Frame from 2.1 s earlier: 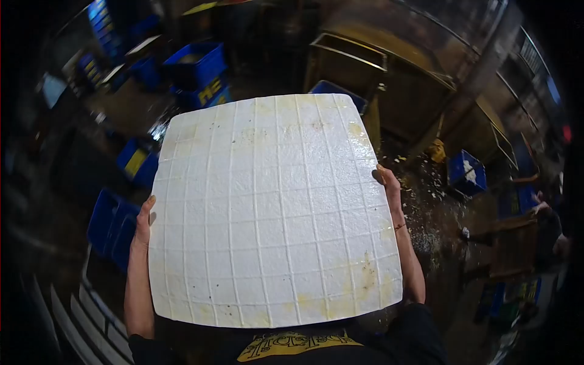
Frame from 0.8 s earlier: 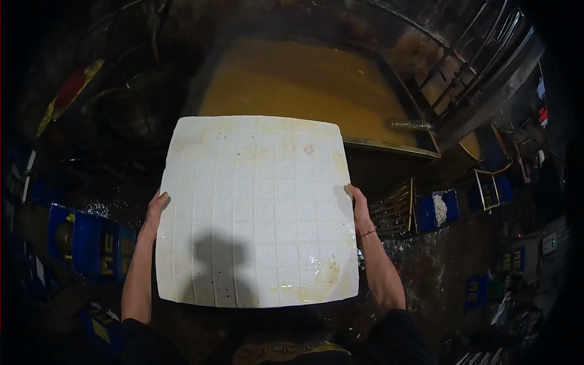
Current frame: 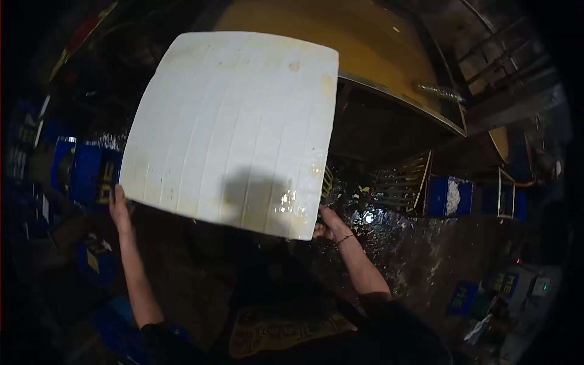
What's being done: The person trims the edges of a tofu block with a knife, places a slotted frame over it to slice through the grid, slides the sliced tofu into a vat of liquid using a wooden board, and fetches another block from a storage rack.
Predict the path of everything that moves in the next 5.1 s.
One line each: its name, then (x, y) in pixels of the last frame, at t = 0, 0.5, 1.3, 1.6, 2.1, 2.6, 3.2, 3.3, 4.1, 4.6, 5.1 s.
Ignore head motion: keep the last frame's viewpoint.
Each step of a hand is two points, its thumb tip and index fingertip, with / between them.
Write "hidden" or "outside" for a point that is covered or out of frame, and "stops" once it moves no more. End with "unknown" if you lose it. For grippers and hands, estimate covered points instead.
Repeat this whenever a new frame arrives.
white tofu slab: (235, 132) (227, 109) (229, 101) stops
black-handled knife: hidden (195, 231) (134, 176) (182, 189) (276, 205) (250, 226) (335, 112) (334, 88) (328, 54) (331, 89) (315, 162)
left hand: (116, 183)/(116, 183) (118, 171)/(121, 166) (113, 163)/(114, 161) (144, 168)/(146, 170) (233, 186)/(232, 186) (245, 189)/(256, 186) (232, 83)/(221, 69) (288, 89)/(285, 66) (341, 44)/(338, 42) (323, 76)/(322, 72) (319, 138)/(313, 135)
right hand: (315, 204)/(311, 210) (211, 249)/(205, 232) (136, 178)/(139, 173) (192, 193)/(194, 189) (287, 214)/(287, 207) (264, 239)/(270, 235) (335, 125)/(337, 117) (334, 98)/(334, 92) (325, 59)/(328, 59) (324, 107)/(329, 103) (313, 187)/(327, 167)

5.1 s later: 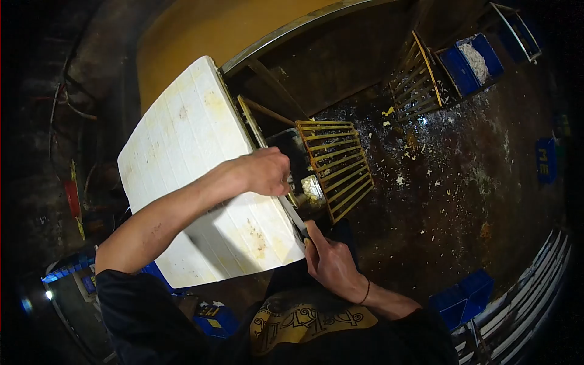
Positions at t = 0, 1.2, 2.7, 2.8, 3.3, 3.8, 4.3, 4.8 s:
white tofu slab: (203, 178) (203, 178) (203, 178) (203, 178) (203, 178) (203, 178) (211, 195) (210, 171)
black-handled knife: (296, 219) (199, 297) (129, 210) (132, 218) (169, 278) (211, 324) (333, 226) (335, 245)
yellow slotted frame: (336, 167) (336, 167) (336, 167) (336, 167) (336, 167) (336, 167) (336, 167) (344, 150)
left hand: (284, 184)/(280, 177) (214, 256)/(227, 251) (122, 182)/(127, 179) (125, 191)/(130, 189) (160, 260)/(163, 256) (212, 254)/(226, 248) (162, 271)/(169, 260) (207, 290)/(212, 283)
right hand: (310, 244)/(311, 217) (215, 318)/(213, 305) (132, 219)/(130, 216) (136, 228)/(133, 224) (175, 288)/(171, 284) (216, 336)/(217, 331) (325, 236)/(333, 231) (344, 197)/(353, 197)

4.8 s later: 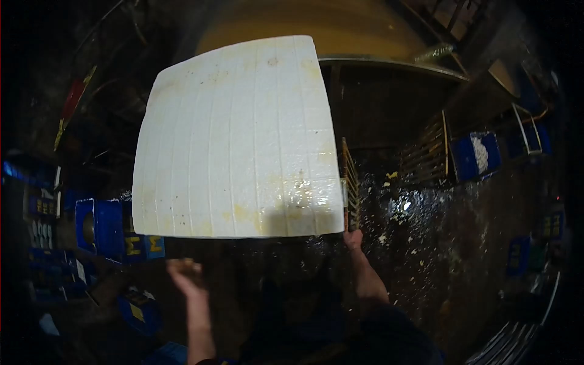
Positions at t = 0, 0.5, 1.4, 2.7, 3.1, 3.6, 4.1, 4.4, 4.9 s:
black-handled knife: (376, 228) (524, 152) (370, 192) (370, 190) (372, 189) (220, 316) (298, 24) (288, 18) (309, 231)
yellow slotted frame: (350, 187) (372, 244) (234, 149) (194, 152) (188, 155) (184, 159) (208, 127) (210, 122) (213, 140)
left hand: (172, 259)/(179, 254) (305, 300)/(299, 290) (146, 170)/(142, 162) (143, 238)/(147, 236) (142, 238)/(148, 234) (212, 284)/(213, 277) (225, 154)/(214, 120) (231, 161)/(220, 122) (229, 156)/(219, 120)
right hand: (342, 226)/(348, 229) (496, 181)/(465, 162) (341, 219)/(349, 202) (334, 210)/(340, 191) (337, 207)/(345, 190) (235, 339)/(229, 303) (283, 23)/(294, 23) (279, 22)/(288, 17) (296, 230)/(303, 222)

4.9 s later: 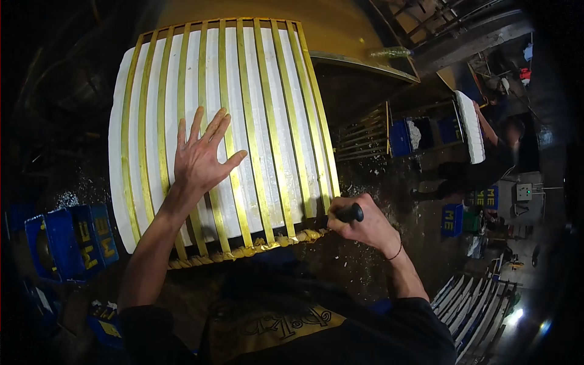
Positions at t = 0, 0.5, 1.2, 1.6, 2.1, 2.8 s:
black-handled knife: (343, 214) (278, 10) (272, 13) (293, 196) (239, 18) (248, 187)
yellow slotted frame: (228, 137) (214, 109) (207, 116) (204, 125) (199, 117) (184, 104)
left hand: (240, 152)/(226, 113) (240, 148)/(224, 115) (240, 148)/(223, 113) (237, 145)/(224, 113) (232, 142)/(223, 112) (157, 127)/(143, 102)
right hand: (333, 215)/(336, 209) (268, 11)/(273, 9) (252, 16)/(260, 18) (279, 184)/(284, 178) (230, 27)/(236, 23) (240, 190)/(246, 190)

